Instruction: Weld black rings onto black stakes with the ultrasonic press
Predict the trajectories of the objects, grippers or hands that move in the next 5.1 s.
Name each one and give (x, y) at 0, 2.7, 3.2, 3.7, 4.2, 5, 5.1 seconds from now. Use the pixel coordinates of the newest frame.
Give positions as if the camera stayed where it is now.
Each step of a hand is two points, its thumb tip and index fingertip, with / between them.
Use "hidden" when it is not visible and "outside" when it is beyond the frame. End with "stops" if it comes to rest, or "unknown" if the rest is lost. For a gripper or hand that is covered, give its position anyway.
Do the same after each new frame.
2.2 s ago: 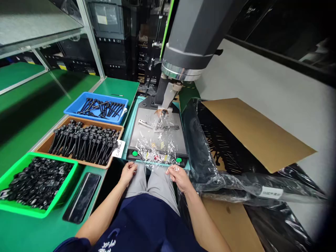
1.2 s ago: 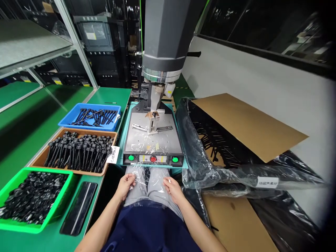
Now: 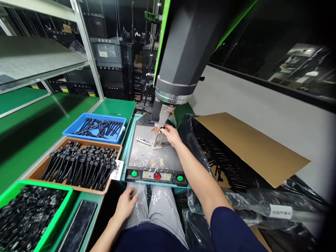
black ring: hidden hidden (49, 201) (121, 173) (145, 179) (154, 166) (157, 159)
black stake: hidden hidden hidden hidden (148, 186) (154, 170) (157, 165)
left hand: (137, 194)/(136, 189) (42, 211)/(36, 209) (47, 203)/(44, 204) (118, 180)/(117, 174) (142, 184)/(141, 178) (157, 170)/(154, 165) (162, 163)/(158, 159)

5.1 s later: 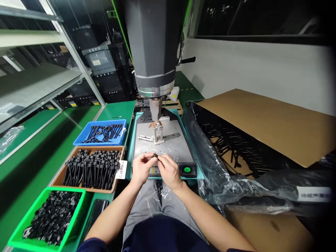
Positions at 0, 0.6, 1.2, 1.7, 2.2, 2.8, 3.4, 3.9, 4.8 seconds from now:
clear plastic film: (158, 183) (158, 183) (158, 183) (162, 172) (157, 162) (154, 140) (151, 143) (152, 147) (154, 149)
black ring: (155, 155) (159, 123) stops
black stake: (156, 160) (159, 129) stops
left hand: (156, 159)/(153, 155) (158, 124)/(158, 123) (157, 124)/(158, 124) (141, 141)/(139, 139) (141, 152)/(140, 149) (136, 134)/(133, 131) (134, 123)/(130, 120) (160, 135)/(160, 126) (160, 135)/(160, 124)
right hand: (159, 160)/(154, 156) (173, 165)/(169, 162) (173, 168)/(170, 164) (186, 150)/(183, 148) (173, 150)/(171, 147) (168, 127)/(171, 124) (164, 120)/(167, 117) (162, 120)/(165, 117) (175, 125)/(172, 122)

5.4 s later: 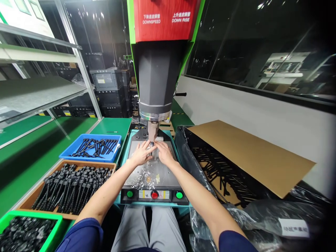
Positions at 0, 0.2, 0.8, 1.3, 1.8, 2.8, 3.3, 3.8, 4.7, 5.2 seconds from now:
clear plastic film: (145, 170) (145, 170) (145, 168) (147, 166) (145, 167) (145, 167) (148, 170) (150, 178) (149, 218) (145, 210)
left hand: (152, 156)/(157, 145) (152, 157)/(156, 146) (152, 159)/(154, 149) (142, 169)/(142, 162) (130, 197)/(131, 201) (133, 194)/(133, 196) unknown
right hand: (161, 151)/(154, 142) (161, 151)/(154, 142) (160, 150)/(154, 142) (175, 158)/(171, 151) (177, 198)/(177, 199) (171, 177)/(172, 172) (157, 172)/(160, 169) (161, 195)/(162, 195) (168, 212)/(171, 209) (161, 158)/(160, 154)

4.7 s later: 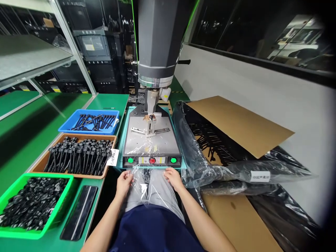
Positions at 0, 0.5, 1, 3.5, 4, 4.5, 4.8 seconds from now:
clear plastic film: (148, 176) (145, 169) stops
black ring: hidden hidden hidden hidden hidden (126, 166) (138, 158)
left hand: (134, 174)/(131, 173) (131, 174)/(126, 170) (131, 174)/(129, 168) (45, 202)/(48, 200) unknown
right hand: (163, 172)/(166, 170) (159, 129)/(159, 126) (151, 119)/(150, 117) unknown

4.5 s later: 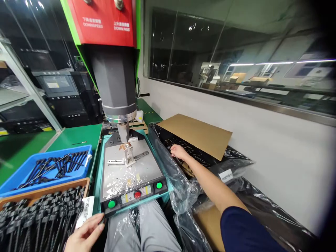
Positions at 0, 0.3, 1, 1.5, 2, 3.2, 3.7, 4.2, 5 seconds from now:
clear plastic film: (129, 206) (129, 206) (129, 206) (129, 206) (129, 206) (129, 206) (131, 191) (128, 178) (119, 165)
black ring: (104, 218) (117, 202) (122, 199) (129, 185) (127, 153) (128, 146) stops
black stake: hidden (149, 181) (130, 203) (132, 189) (130, 161) (128, 153) stops
left hand: (103, 222)/(105, 214) (116, 209)/(115, 204) (119, 203)/(120, 201) (127, 191)/(127, 184) (129, 155)/(127, 153) (121, 148)/(122, 145) (116, 179)/(117, 174) (110, 172)/(110, 171) (105, 143)/(102, 145)
right hand: (170, 147)/(171, 148) (148, 181)/(148, 178) (128, 206)/(126, 203) (133, 191)/(129, 188) (139, 175)/(137, 170) (149, 177)/(147, 175) (143, 168)/(139, 163) (138, 161)/(142, 159) (129, 138)/(133, 139)

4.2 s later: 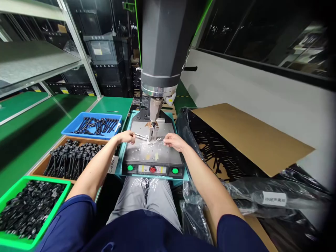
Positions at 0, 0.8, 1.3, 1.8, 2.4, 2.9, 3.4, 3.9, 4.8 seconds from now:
clear plastic film: (150, 153) (144, 139) (144, 140) (144, 143) stops
left hand: (134, 142)/(134, 141) (133, 115)/(130, 116) (143, 122)/(144, 119) (154, 132)/(157, 125) (153, 132)/(157, 125) (150, 135)/(155, 126) (145, 141)/(145, 135) (140, 158)/(141, 154) (139, 162)/(138, 156)
right hand: (162, 141)/(166, 140) (157, 116)/(161, 118) (158, 119)/(161, 120) (162, 117)/(164, 120) (157, 124)/(153, 121) (157, 125)/(153, 121) stops

